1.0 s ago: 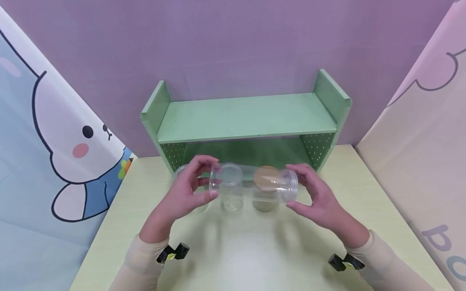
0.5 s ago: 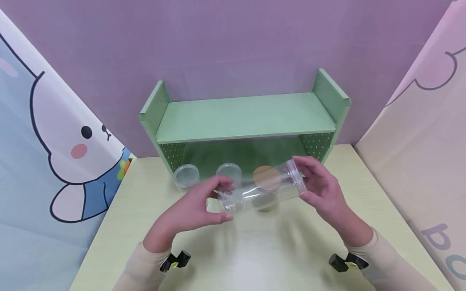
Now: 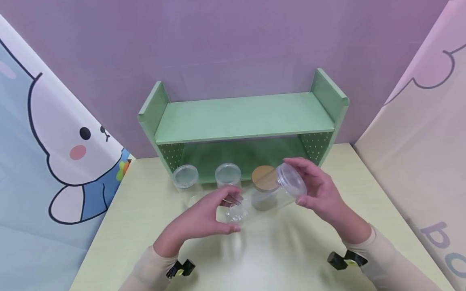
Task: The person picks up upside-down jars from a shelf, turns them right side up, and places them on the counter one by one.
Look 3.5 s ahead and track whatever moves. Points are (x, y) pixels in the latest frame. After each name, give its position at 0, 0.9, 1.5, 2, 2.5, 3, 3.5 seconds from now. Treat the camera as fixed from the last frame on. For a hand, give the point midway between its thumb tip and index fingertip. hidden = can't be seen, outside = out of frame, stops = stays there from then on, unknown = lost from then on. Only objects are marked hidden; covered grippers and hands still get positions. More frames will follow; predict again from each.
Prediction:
tall clear plastic jar with clear lid: (265, 194) (272, 202) (275, 203) (295, 190) (303, 178) (301, 177) (300, 181)
left hand: (240, 211) (263, 221) (263, 218) (252, 218) stops
right hand: (288, 180) (276, 188) (276, 189) (297, 180) (307, 164) (305, 163) (303, 169)

